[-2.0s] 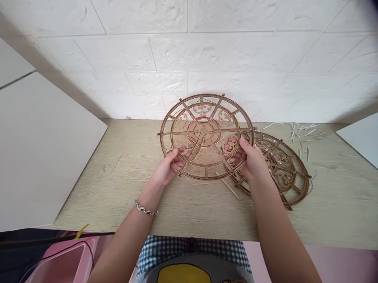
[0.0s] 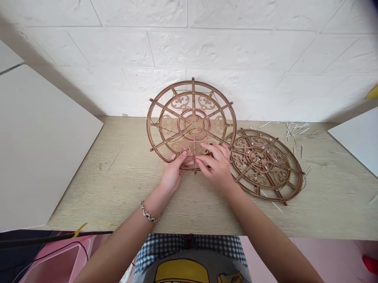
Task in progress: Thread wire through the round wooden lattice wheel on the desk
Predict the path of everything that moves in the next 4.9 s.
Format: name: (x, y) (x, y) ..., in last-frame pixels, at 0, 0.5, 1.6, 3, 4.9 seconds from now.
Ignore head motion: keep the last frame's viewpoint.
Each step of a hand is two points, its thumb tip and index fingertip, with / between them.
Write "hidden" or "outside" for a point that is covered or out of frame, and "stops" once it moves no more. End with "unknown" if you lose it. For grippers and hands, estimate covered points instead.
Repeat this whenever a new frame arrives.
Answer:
right hand: (198, 158)/(196, 159) (193, 167)/(194, 169) (243, 132)/(231, 135) (221, 140)/(215, 138) unknown

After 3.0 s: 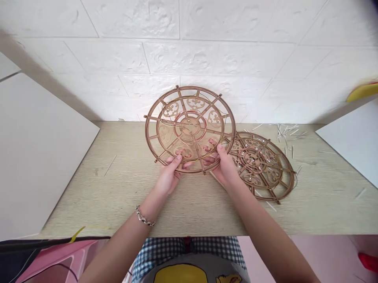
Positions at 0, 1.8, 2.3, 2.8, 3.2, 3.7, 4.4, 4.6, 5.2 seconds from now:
round brown lattice wheel with gold wire: (190, 127) (184, 129) (184, 130) (184, 131) (184, 131) stops

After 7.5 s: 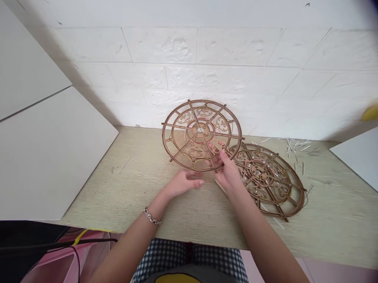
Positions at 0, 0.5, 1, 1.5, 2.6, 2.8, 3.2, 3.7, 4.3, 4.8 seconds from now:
round brown lattice wheel with gold wire: (201, 133) (190, 135) (184, 134) (190, 135) (186, 135) (187, 134) (188, 135) (196, 141) (203, 143) (203, 132)
left hand: (204, 181)/(204, 173) (186, 159)/(189, 159) (183, 157)/(181, 161) (187, 159)/(187, 158) (181, 156)/(183, 153) (182, 156)/(183, 154) (184, 157)/(184, 154) (183, 158)/(185, 158) (179, 159)/(182, 155) (154, 151)/(178, 152)
right hand: (220, 148)/(218, 143) (205, 154)/(206, 145) (209, 157)/(213, 146) (198, 162)/(196, 164) (194, 169)/(195, 171) (195, 169)/(194, 171) (194, 171)/(195, 174) (239, 144)/(247, 139) (239, 143)/(225, 146) (234, 141)/(227, 143)

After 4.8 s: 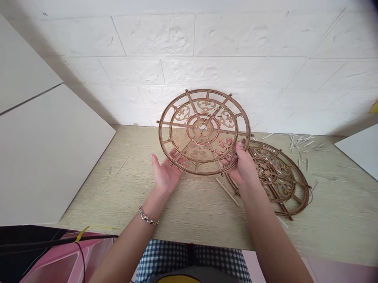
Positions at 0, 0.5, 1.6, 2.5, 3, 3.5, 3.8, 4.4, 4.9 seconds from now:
round brown lattice wheel with gold wire: (203, 130) (192, 132) (198, 135) (191, 135) (186, 133) (189, 135) (186, 132) (197, 136) (202, 140)
left hand: (151, 151)/(177, 151) (190, 162)/(191, 158) (191, 160)/(190, 159) (187, 158)/(187, 158) (182, 156)/(184, 155) (184, 158)/(185, 156) (183, 157)/(183, 156) (184, 158)/(185, 157) (173, 153)/(184, 157)
right hand: (236, 139)/(228, 141) (218, 148)/(212, 148) (198, 164)/(197, 168) (194, 165)/(192, 166) (192, 172)/(192, 173) (191, 173)/(190, 173) (190, 172)/(192, 177) (239, 134)/(231, 135) (240, 137)/(227, 140)

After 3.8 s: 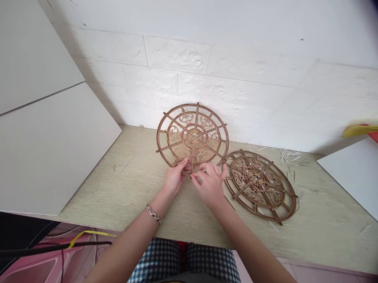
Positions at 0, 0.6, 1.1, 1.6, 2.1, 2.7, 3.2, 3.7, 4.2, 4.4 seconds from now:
round brown lattice wheel with gold wire: (194, 138) (202, 142) (207, 146) (198, 140) (200, 143) stops
left hand: (190, 159)/(188, 159) (190, 160)/(190, 160) (181, 155)/(189, 160) (189, 160)/(188, 158) (191, 161)/(189, 158) (191, 162)/(190, 160) (191, 162)/(189, 158) (188, 160)/(186, 156) stops
right hand: (194, 173)/(195, 179) (239, 144)/(232, 144) (240, 146)/(228, 148) (227, 151)/(215, 150) (215, 161)/(217, 159) (200, 169)/(200, 171) (202, 167)/(200, 170) (197, 176)/(197, 180) (202, 172)/(199, 174) (228, 153)/(231, 146)

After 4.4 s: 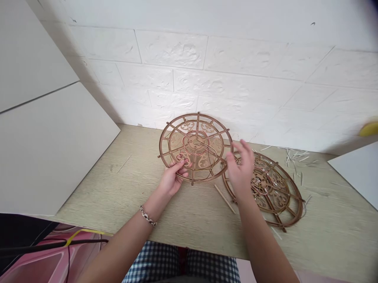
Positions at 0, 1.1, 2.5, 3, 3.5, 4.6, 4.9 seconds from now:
round brown lattice wheel with gold wire: (196, 145) (200, 139) (198, 142) (198, 142) (195, 141) (193, 140) (191, 140)
left hand: (184, 162)/(184, 159) (163, 154)/(185, 153) (199, 174)/(199, 167) (199, 174)/(199, 166) (198, 173)/(199, 165) (190, 163)/(190, 157) (191, 163)/(190, 158)
right hand: (227, 154)/(229, 146) (228, 150)/(223, 150) (206, 163)/(204, 163) (206, 164)/(203, 166) (204, 166)/(201, 167) (196, 174)/(195, 176) (196, 175)/(194, 179)

